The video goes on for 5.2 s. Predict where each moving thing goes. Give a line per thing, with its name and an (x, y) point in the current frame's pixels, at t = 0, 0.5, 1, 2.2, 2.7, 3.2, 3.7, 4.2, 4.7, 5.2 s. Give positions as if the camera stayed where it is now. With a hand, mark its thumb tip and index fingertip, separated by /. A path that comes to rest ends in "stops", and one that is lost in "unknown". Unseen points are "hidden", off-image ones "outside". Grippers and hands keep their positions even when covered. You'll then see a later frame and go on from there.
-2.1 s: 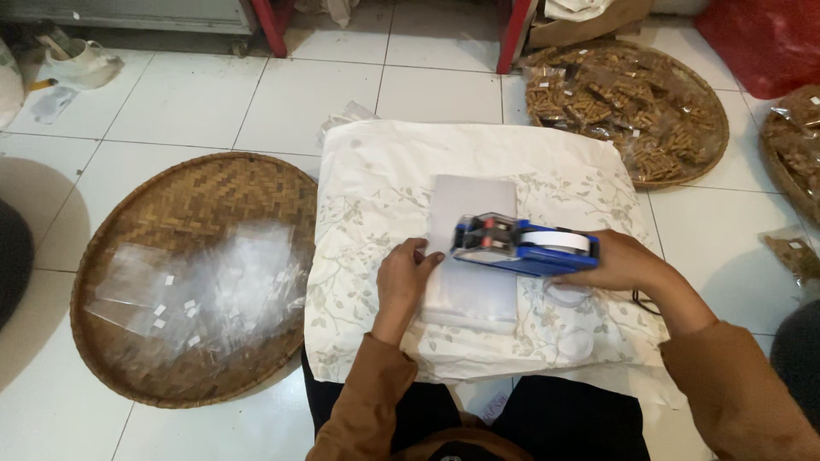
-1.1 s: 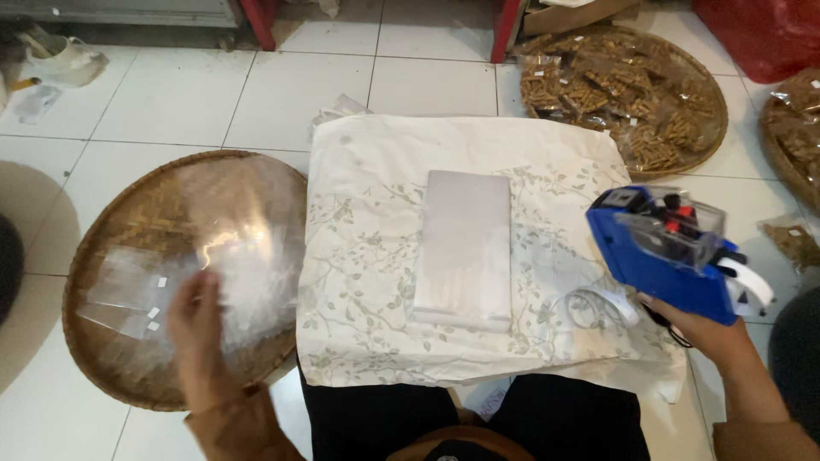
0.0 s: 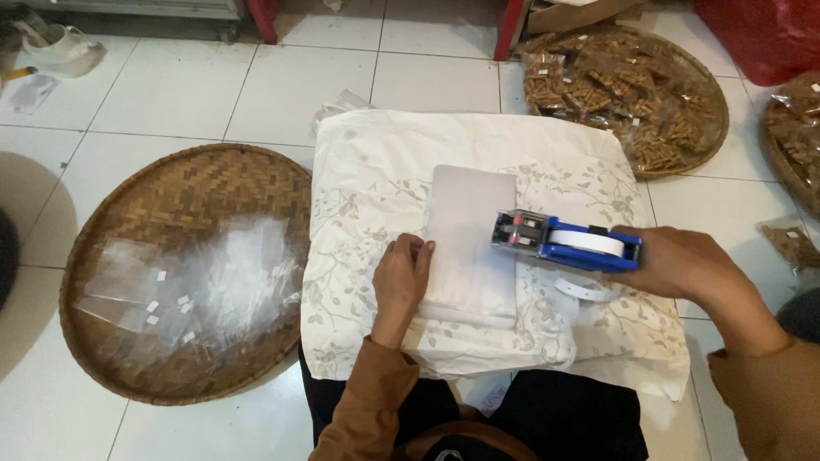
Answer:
blue price label gun: (566, 243) (560, 245) (522, 240) (681, 251) (534, 247) (540, 243) (578, 254) (607, 250) (561, 253) (532, 244)
clear plastic bag: (469, 242) (469, 242) (469, 242) (255, 242) (246, 276) hidden hidden hidden hidden hidden
clear plastic bag: hidden hidden hidden (470, 244) (470, 244) (470, 244) (467, 245) (426, 248) (255, 274) hidden
left hand: (434, 246)/(419, 246) (440, 254)/(420, 248) (438, 254)/(418, 252) (242, 257)/(204, 252) (443, 257)/(424, 237) (437, 254)/(419, 246) (427, 248)/(419, 255) (391, 239)/(400, 227) (393, 261)/(375, 246) (436, 252)/(419, 246)
right hand: (606, 283)/(616, 251) (590, 294)/(586, 255) (567, 274)/(583, 247) (636, 296)/(642, 300) (567, 292)/(570, 259) (582, 278)/(593, 250) (619, 300)/(631, 271) (614, 299)/(620, 273) (583, 300)/(581, 273) (569, 275)/(587, 250)

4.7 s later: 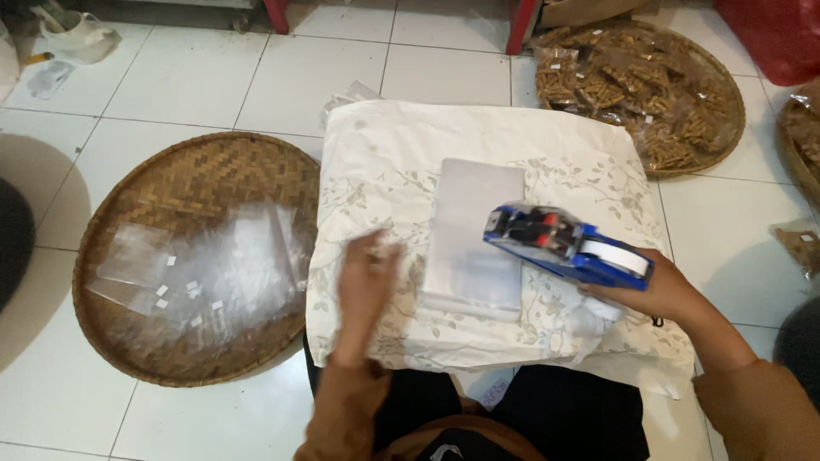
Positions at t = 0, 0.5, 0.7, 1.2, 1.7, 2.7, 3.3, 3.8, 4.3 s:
blue price label gun: (568, 247) (538, 238) (554, 241) (637, 254) (548, 249) (625, 247) (591, 248) (598, 252) (584, 244)
clear plastic bag: (475, 236) (475, 236) (475, 236) (359, 236) (260, 264) hidden hidden hidden hidden
clear plastic bag: hidden hidden hidden (475, 235) (475, 235) (426, 231) (365, 227) (427, 237) (248, 218)
left hand: (399, 250)/(382, 235) (442, 242)/(426, 236) (445, 240)/(430, 239) (327, 246)/(331, 237) (440, 248)/(422, 233) (386, 234)/(391, 228) (323, 247)/(317, 245) (394, 233)/(392, 221) (232, 264)/(224, 256)
right hand: (588, 294)/(587, 268) (575, 268)/(594, 244) (595, 272)/(612, 253) (659, 302)/(675, 284) (577, 291)/(582, 254) (655, 298)/(671, 274) (590, 297)/(600, 271) (595, 299)/(601, 270) (578, 293)/(592, 268)

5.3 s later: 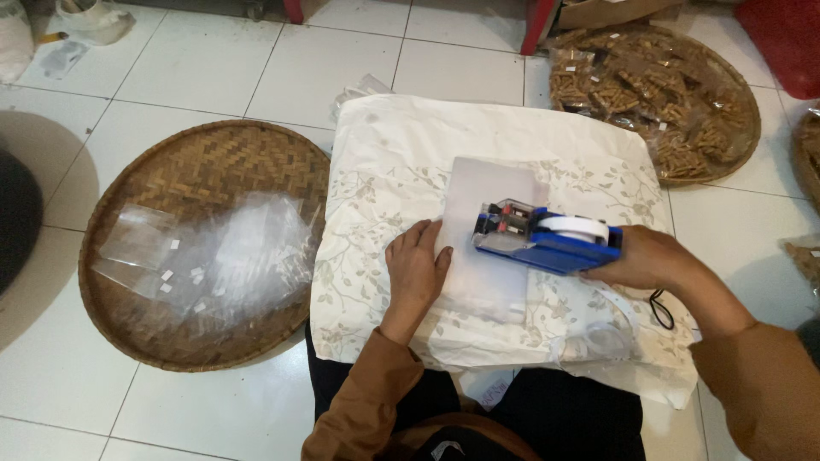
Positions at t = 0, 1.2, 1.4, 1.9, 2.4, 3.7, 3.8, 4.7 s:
blue price label gun: (546, 238) (636, 248) (651, 242) (568, 245) (561, 243) (564, 251) (541, 250) (599, 261)
clear plastic bag: (484, 236) (475, 236) (388, 229) (263, 254) hidden hidden hidden hidden
left hand: (448, 251)/(438, 221) (427, 233)/(422, 240) (345, 225)/(346, 215) (447, 246)/(428, 228) (450, 244)/(434, 240) (438, 247)/(423, 230) (458, 248)/(440, 226) (456, 247)/(441, 245)
right hand: (583, 282)/(593, 254) (637, 303)/(651, 273) (631, 296)/(646, 278) (586, 293)/(598, 271) (601, 281)/(612, 253) (584, 300)/(595, 273) (577, 295)/(584, 261) (628, 310)/(635, 280)

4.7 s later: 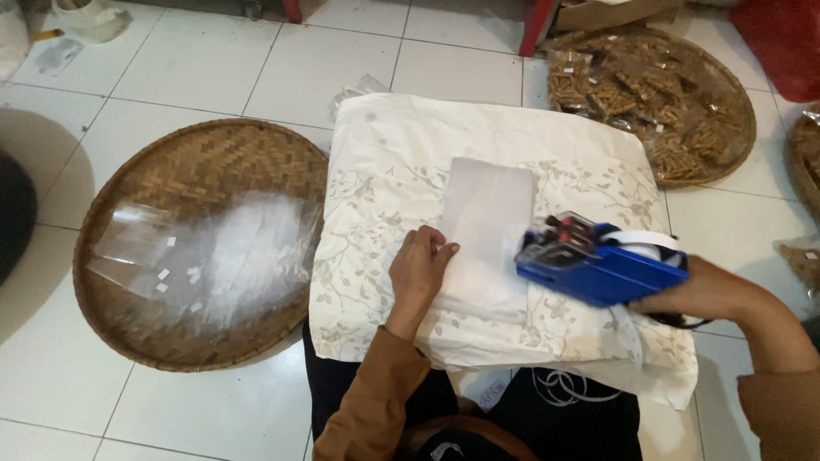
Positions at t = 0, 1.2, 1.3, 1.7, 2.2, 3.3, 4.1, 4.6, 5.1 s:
blue price label gun: (597, 261) (638, 249) (638, 249) (724, 303) (742, 335) (682, 325) (611, 236) (608, 232) (665, 234)
clear plastic bag: (486, 237) (486, 237) (486, 237) (486, 237) (484, 239) (160, 271) hidden hidden hidden
left hand: (455, 247)/(439, 244) (535, 266)/(509, 222) (531, 262)/(508, 222) (450, 231)/(424, 203) (435, 220)/(428, 221) (474, 249)/(436, 228) (492, 247)/(442, 219) (477, 233)/(452, 219) (468, 223)/(449, 230)
right hand: (626, 310)/(633, 280) (633, 303)/(637, 279) (625, 304)/(633, 278) (650, 331)/(646, 323) (650, 349)/(652, 328) (614, 351)/(624, 328) (563, 282)/(560, 269) (567, 281)/(566, 269) (617, 279)/(621, 255)

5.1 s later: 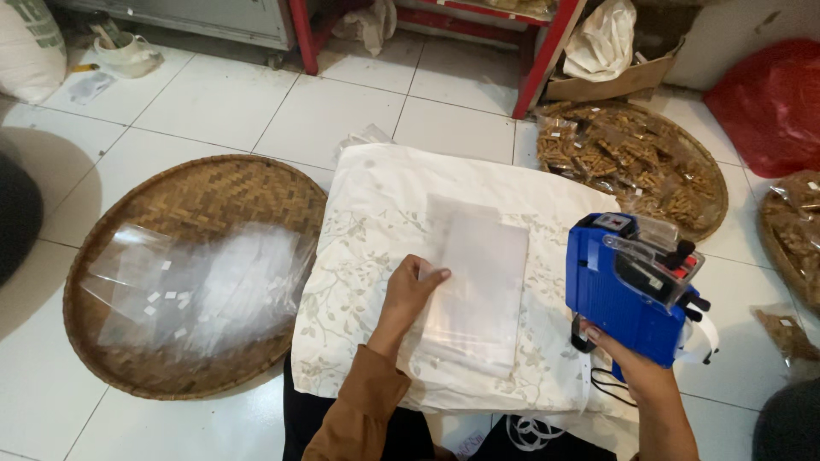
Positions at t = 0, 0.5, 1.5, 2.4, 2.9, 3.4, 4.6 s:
blue price label gun: (630, 289) (614, 294) (597, 304) (580, 301) (597, 303) (616, 295) (553, 288)
clear plastic bag: (461, 275) (456, 276) (470, 291) (473, 291) (376, 283) (253, 282) hidden
left hand: (450, 267)/(432, 272) (437, 254)/(434, 261) (447, 268)/(437, 276) (445, 271)/(436, 278) (353, 258)/(361, 252) (312, 258)/(310, 244) (445, 281)/(434, 274)
right hand: (587, 330)/(591, 307) (579, 335)/(583, 313) (570, 344)/(577, 324) (624, 346)/(633, 324) (607, 350)/(619, 323) (601, 340)/(609, 327) (593, 323)/(597, 296)

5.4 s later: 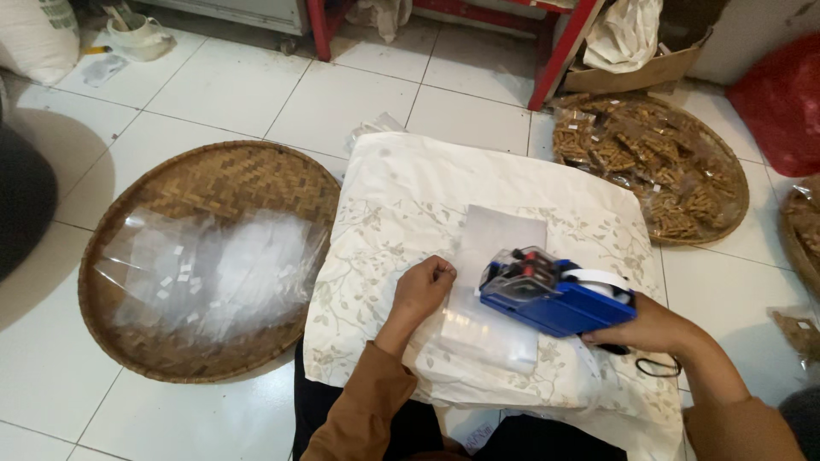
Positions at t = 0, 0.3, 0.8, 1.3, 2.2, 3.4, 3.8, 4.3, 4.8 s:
blue price label gun: (556, 293) (544, 288) (578, 300) (620, 341) (624, 295) (613, 299) (625, 330) (640, 332) (628, 324)
clear plastic bag: (495, 284) (495, 284) (495, 284) (493, 282) (261, 274) hidden hidden hidden hidden
clear plastic bag: hidden hidden hidden hidden (494, 281) (494, 281) (494, 281) (487, 283) (449, 276)
left hand: (454, 271)/(452, 272) (461, 278)/(444, 255) (468, 288)/(457, 276) (478, 283)/(454, 261) (459, 288)/(442, 271) (465, 282)/(453, 280) (479, 279)/(454, 268) (456, 265)/(435, 259) (417, 251)/(426, 243)
right hand: (584, 340)/(584, 308) (589, 329)/(590, 302) (619, 347)/(629, 323) (646, 391)/(660, 373) (600, 342)/(611, 321) (643, 350)/(662, 328) (659, 383)/(674, 362) (650, 385)/(669, 376) (632, 377)/(649, 353)

